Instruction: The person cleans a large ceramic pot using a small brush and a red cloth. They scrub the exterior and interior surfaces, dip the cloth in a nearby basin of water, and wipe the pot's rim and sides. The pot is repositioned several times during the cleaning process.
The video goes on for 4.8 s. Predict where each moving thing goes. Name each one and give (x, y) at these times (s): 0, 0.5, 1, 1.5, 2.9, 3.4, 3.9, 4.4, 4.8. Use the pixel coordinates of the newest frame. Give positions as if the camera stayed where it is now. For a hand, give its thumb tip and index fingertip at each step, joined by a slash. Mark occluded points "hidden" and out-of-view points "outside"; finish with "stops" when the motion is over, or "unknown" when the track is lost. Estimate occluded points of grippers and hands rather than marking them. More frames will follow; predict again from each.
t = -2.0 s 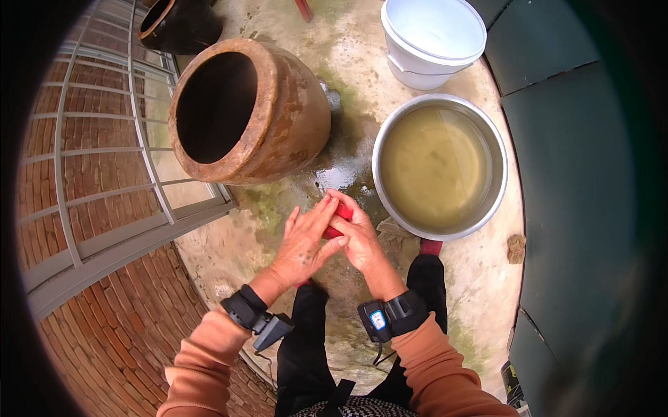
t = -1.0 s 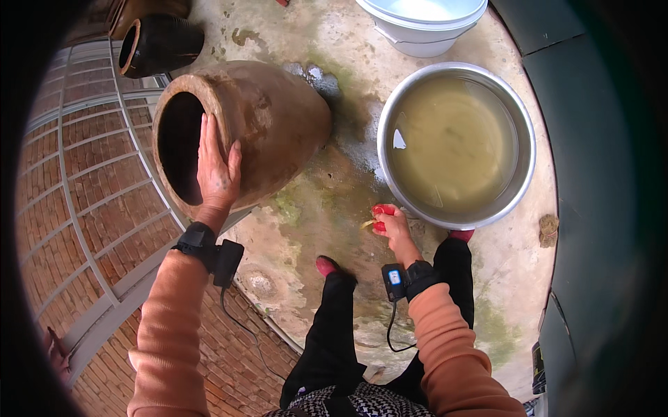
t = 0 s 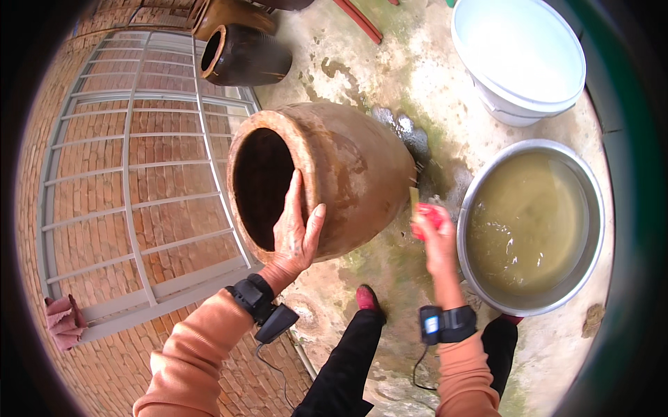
large brown ceramic pot: (319, 179) (305, 183) (304, 183) (304, 183) (315, 179) (315, 178) (330, 182) (323, 184) (320, 181)
red cloth with yellow strip: (425, 220) (305, 123) (316, 141) (320, 128) (369, 183) (333, 223) (512, 269) (407, 252) (321, 215)
left hand: (322, 208)/(295, 172) (340, 214)/(309, 177) (349, 215)/(319, 176) (350, 217)/(318, 177) (327, 207)/(298, 173) (313, 200)/(297, 169) (301, 197)/(290, 168) (299, 190)/(295, 169) (295, 192)/(300, 171)
right hand: (420, 216)/(423, 208) (300, 128)/(304, 108) (314, 151)/(305, 126) (312, 136)/(322, 111) (365, 175)/(371, 162) (337, 223)/(341, 200) (521, 249)/(521, 251) (412, 251)/(415, 233) (316, 230)/(329, 202)

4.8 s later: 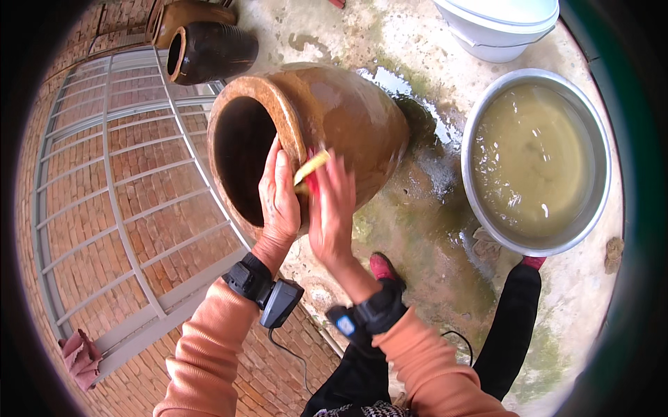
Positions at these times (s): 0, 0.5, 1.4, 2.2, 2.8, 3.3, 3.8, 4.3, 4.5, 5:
large brown ceramic pot: (307, 144) (309, 144) (292, 144) (296, 138) (283, 123) (281, 119) (273, 121) (269, 126) (278, 123) (309, 119)
red cloth with yellow strip: (313, 175) (366, 103) (262, 82) (313, 85) (318, 118) (301, 54) (314, 62) (315, 58) (317, 52) (350, 92)
left hand: (280, 154)/(282, 134) (293, 153)/(279, 135) (326, 174)/(281, 134) (338, 201)/(307, 144) (301, 200)/(286, 140) (334, 159)/(300, 120) (340, 165)/(307, 129) (339, 162)/(306, 131) (335, 160)/(301, 129) (313, 158)/(282, 131)
right hand: (311, 193)/(319, 158) (365, 110)/(365, 104) (258, 103)/(267, 85) (309, 111)/(317, 79) (290, 129)/(325, 88) (288, 66)/(299, 48) (308, 76)/(303, 56) (310, 64)/(314, 50) (317, 63)/(324, 45) (351, 107)/(359, 87)

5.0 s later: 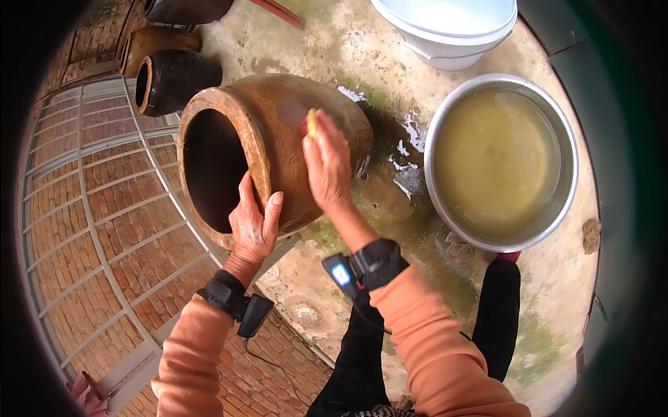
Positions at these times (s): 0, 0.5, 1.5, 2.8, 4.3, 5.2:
large brown ceramic pot: (273, 154) (274, 154) (280, 154) (275, 153) (273, 154) (257, 164)
red cloth with yellow strip: (310, 124) (326, 106) (443, 202) (346, 137) (371, 172) (387, 274)
left hand: (281, 193)/(249, 167) (276, 193)/(248, 169) (267, 192)/(240, 171) (279, 195)/(248, 170) (285, 190)/(253, 165) (369, 274)/(397, 283)
right hand: (312, 139)/(318, 118) (316, 111)/(329, 96) (448, 190)/(447, 187) (341, 135)/(346, 125) (388, 157)/(370, 147) (385, 299)/(387, 238)

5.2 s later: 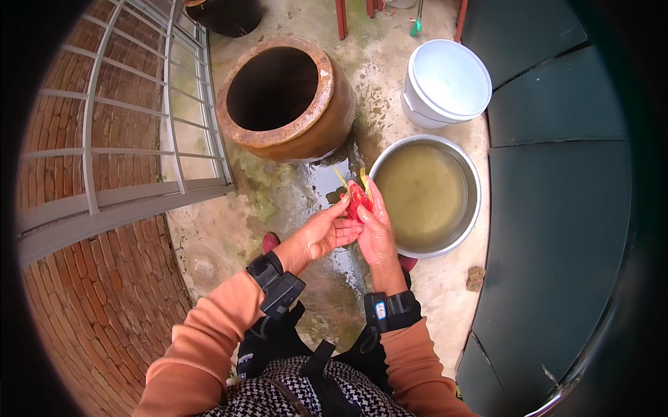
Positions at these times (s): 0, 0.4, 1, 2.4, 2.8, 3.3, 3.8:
red cloth with yellow strip: (358, 199) (343, 204) (318, 167) (280, 188) (276, 212) (274, 225) (274, 206)
left hand: (346, 196)/(356, 213) (327, 213)/(329, 208) (294, 187)/(302, 174) (284, 216)/(269, 134) (284, 222)/(299, 209) (287, 210)/(296, 220) (280, 202)/(295, 204)
right hand: (360, 207)/(365, 179) (359, 200)/(362, 170) (350, 166)/(367, 143) (290, 168)/(298, 166) (267, 177)/(271, 166) (250, 104)/(261, 91) (273, 188)/(277, 181)

